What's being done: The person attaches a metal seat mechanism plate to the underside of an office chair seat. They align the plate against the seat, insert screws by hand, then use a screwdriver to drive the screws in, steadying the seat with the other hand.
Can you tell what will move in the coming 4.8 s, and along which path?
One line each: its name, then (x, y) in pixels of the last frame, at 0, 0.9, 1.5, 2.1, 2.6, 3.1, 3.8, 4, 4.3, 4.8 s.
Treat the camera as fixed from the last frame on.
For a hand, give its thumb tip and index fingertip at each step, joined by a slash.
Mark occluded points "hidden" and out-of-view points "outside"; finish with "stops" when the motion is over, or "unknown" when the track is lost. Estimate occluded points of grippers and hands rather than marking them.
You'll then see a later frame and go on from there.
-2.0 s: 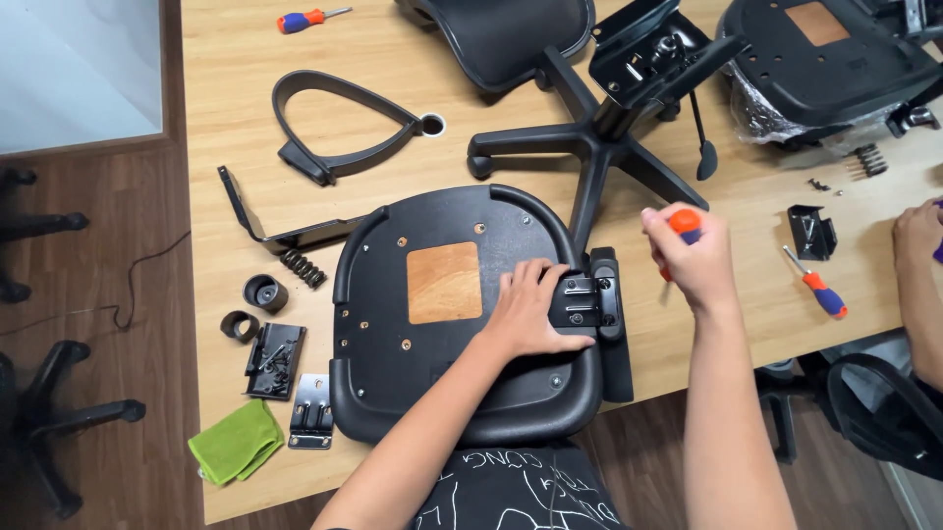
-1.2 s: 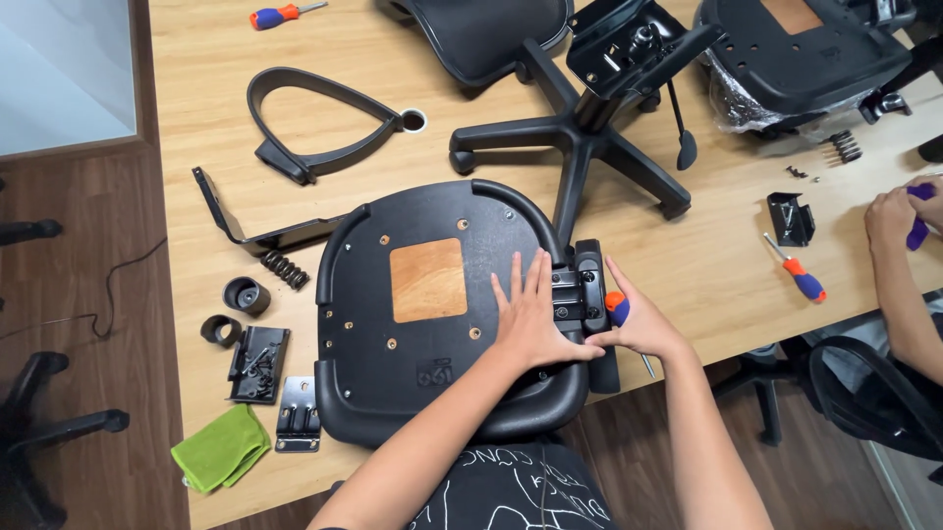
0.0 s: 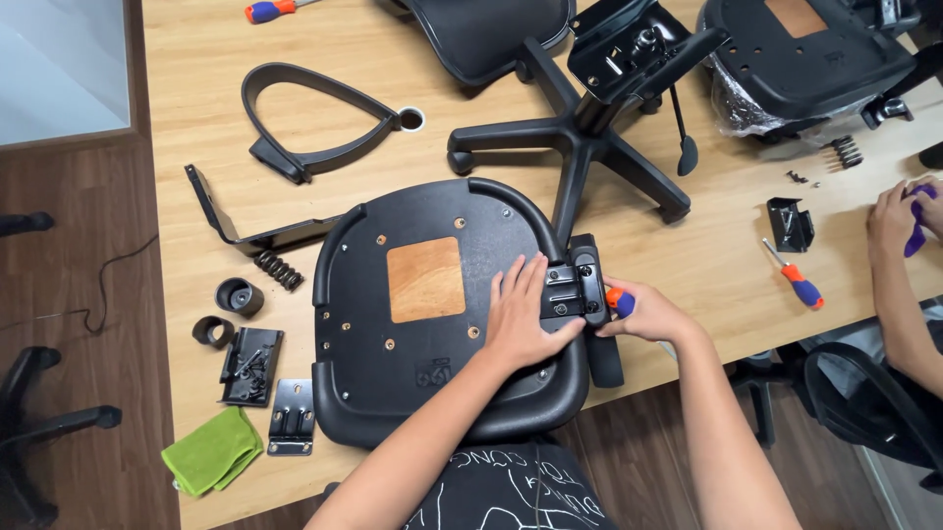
orange and blue screwdriver: (626, 306) (584, 247) (574, 255) (576, 250) (563, 254) (572, 233) (559, 227) (560, 229) (560, 229) (572, 224)
left hand: (579, 330)/(537, 256) (566, 316)/(542, 262) (569, 319)/(544, 264) (570, 319)/(544, 264) (569, 318)/(543, 265) (565, 307)/(543, 260) (562, 245)/(555, 227) (556, 247)/(560, 227) (573, 250)/(558, 226) (578, 247)/(566, 231)
right hand: (602, 335)/(595, 276) (592, 212)/(574, 239) (575, 221)/(561, 247) (582, 222)/(565, 245) (549, 218)/(547, 249) (592, 194)/(559, 200) (568, 232)/(554, 194) (565, 232)/(559, 198) (558, 231)/(564, 198) (576, 232)/(571, 186)

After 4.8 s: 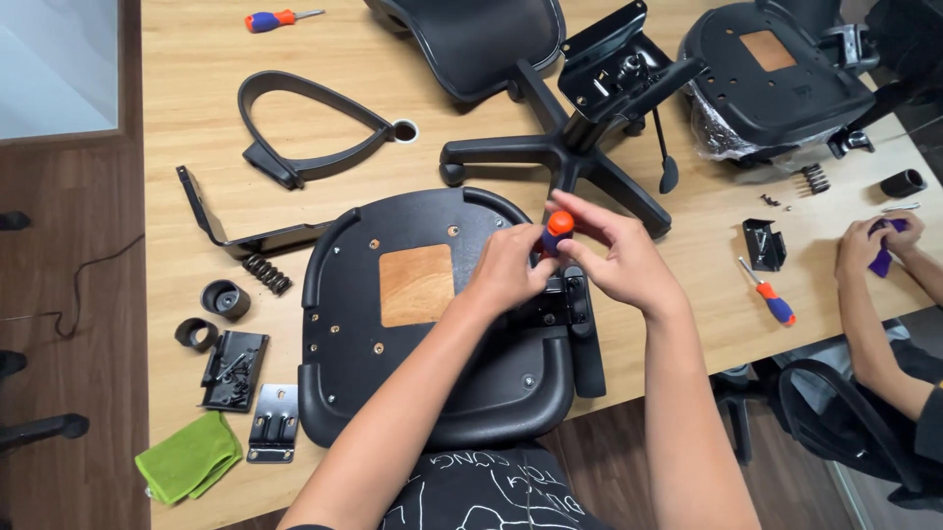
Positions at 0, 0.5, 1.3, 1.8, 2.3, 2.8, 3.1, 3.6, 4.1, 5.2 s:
left hand: (561, 260)/(550, 244) (552, 264)/(562, 247) (560, 261)/(551, 245) (549, 264)/(555, 242) (554, 264)/(544, 251) (554, 270)/(551, 254) (551, 267)/(546, 249) (546, 268)/(545, 254) (546, 272)/(554, 255) (574, 251)/(557, 248)
right hand: (560, 245)/(556, 201) (551, 246)/(562, 221) (555, 252)/(553, 215) (559, 252)/(555, 206) (555, 250)/(555, 214) (560, 253)/(550, 220) (551, 253)/(543, 227) (547, 252)/(550, 224) (549, 260)/(556, 229) (534, 248)/(563, 242)

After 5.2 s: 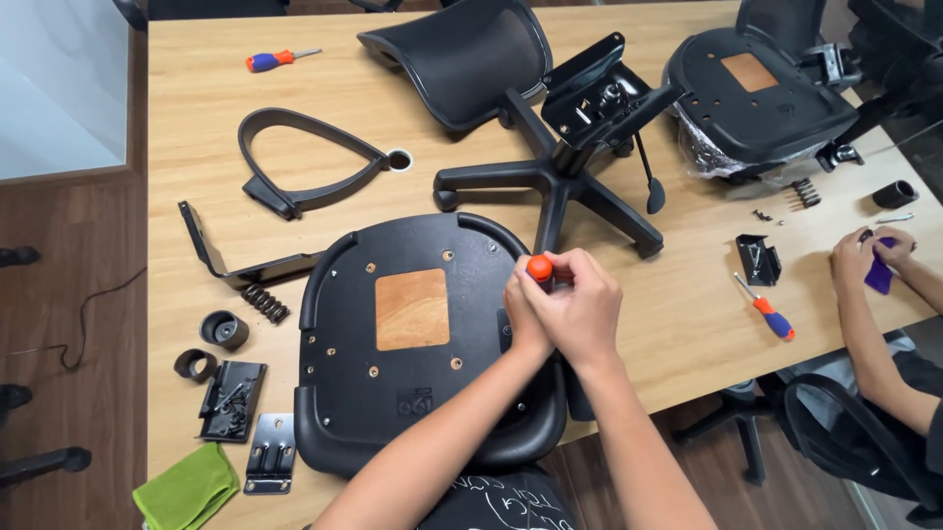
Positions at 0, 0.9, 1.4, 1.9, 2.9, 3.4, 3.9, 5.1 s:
orange and blue screwdriver: (541, 277) (536, 265) (538, 271) (541, 280) (489, 315) (511, 314) (494, 316) (555, 318)
left hand: (563, 272)/(547, 270) (562, 259)/(554, 276) (566, 273)/(563, 272) (570, 286)/(566, 283) (521, 310)/(520, 304) (541, 317)/(535, 295) (512, 360)/(502, 335) (519, 366)/(518, 313)
right hand: (520, 271)/(548, 264) (526, 266)/(535, 232) (533, 278)/(530, 253) (533, 286)/(536, 261) (479, 332)/(475, 304) (489, 291)/(488, 312) (472, 332)/(499, 333) (547, 287)/(576, 314)

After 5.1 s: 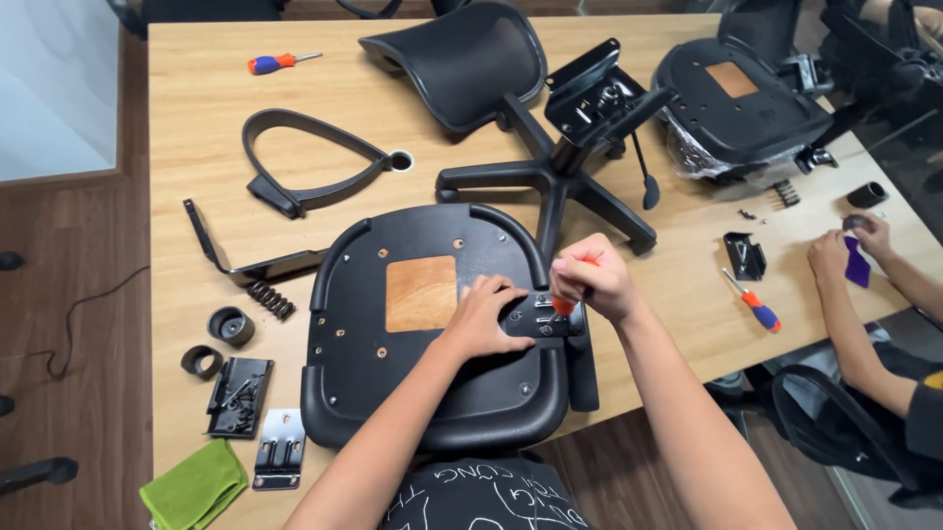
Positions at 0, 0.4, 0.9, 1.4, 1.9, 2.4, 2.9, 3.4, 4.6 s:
orange and blue screwdriver: (567, 291) (571, 305) (570, 318) (572, 309) (583, 304) (575, 315) (574, 297) (566, 300) (575, 296)
left hand: (528, 346)/(525, 296) (537, 341)/(535, 306) (539, 349)/(536, 314) (579, 329)/(565, 300) (578, 334)/(581, 315) (584, 332)/(580, 301) (577, 315)/(562, 298) (579, 321)/(556, 300) (574, 320)/(572, 293)
right hand: (561, 262)/(587, 288) (563, 281)/(587, 306) (560, 296)/(582, 320) (582, 267)/(578, 292) (582, 321)/(583, 285) (580, 333)/(562, 295) (568, 314)/(579, 278) (561, 311)/(576, 283) (573, 310)/(569, 274)

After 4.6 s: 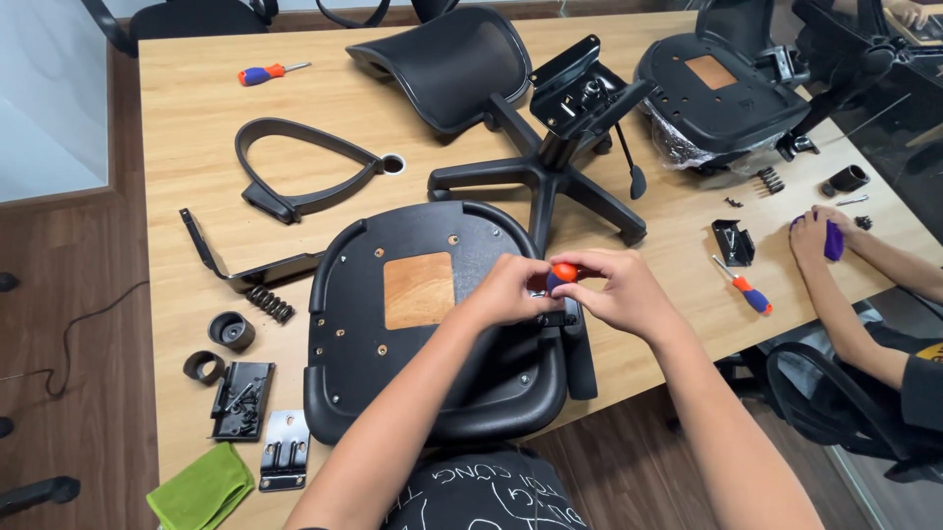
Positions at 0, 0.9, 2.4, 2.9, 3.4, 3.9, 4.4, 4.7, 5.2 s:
orange and blue screwdriver: (560, 280) (541, 297) (555, 279) (577, 294) (559, 296) (565, 292) stops
metal mounting plate with black armrest: (553, 306) (553, 306) (568, 316) (560, 308) (558, 315) (570, 315) (562, 318) stops
left hand: (562, 304)/(558, 279) (520, 327)/(520, 286) (536, 330)/(532, 292) (537, 331)/(530, 294) (537, 334)/(529, 296) (529, 335)/(529, 300) (538, 336)/(533, 303) stops
right hand: (558, 292)/(553, 258) (541, 308)/(533, 285) (541, 244)/(543, 273) (568, 267)/(539, 286) (541, 270)/(556, 298) (560, 259)/(544, 286) (559, 293)/(506, 268) (542, 292)/(527, 296) (534, 275)/(547, 298)

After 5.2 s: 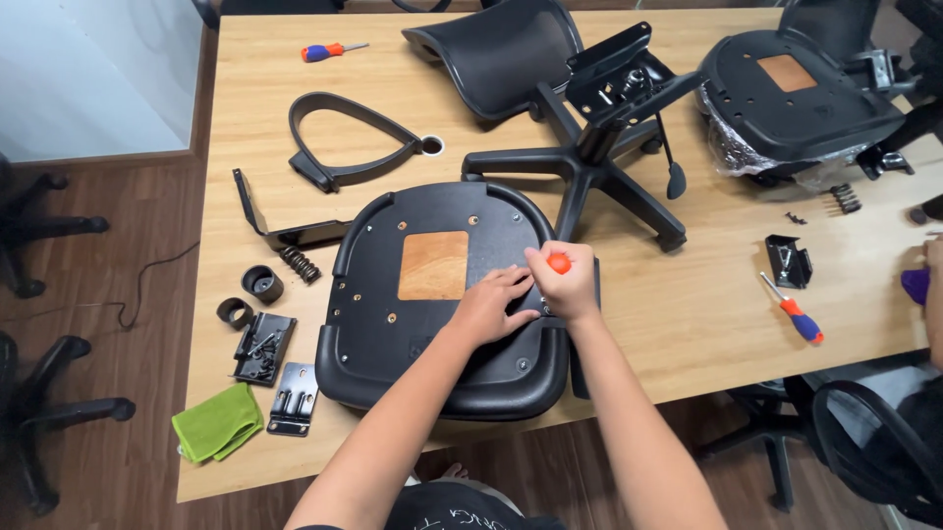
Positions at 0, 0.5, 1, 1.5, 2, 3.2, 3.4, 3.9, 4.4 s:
orange and blue screwdriver: (557, 271) (562, 275) (569, 277) (557, 275) (562, 276) (523, 279) (473, 280) (473, 292) (404, 289)
left hand: (535, 317)/(532, 283) (530, 316)/(535, 282) (532, 316)/(532, 279) (536, 317)/(534, 285) (536, 316)/(532, 284) (507, 304)/(503, 306) (473, 298)/(470, 298) (473, 307)/(460, 315) (413, 303)/(406, 311)
right hand: (525, 253)/(536, 279) (549, 238)/(550, 267) (563, 263)/(518, 243) (529, 259)/(541, 287) (539, 250)/(539, 282) (557, 240)/(531, 252) (537, 280)/(565, 242) (528, 322)/(557, 276) (575, 284)/(597, 287)

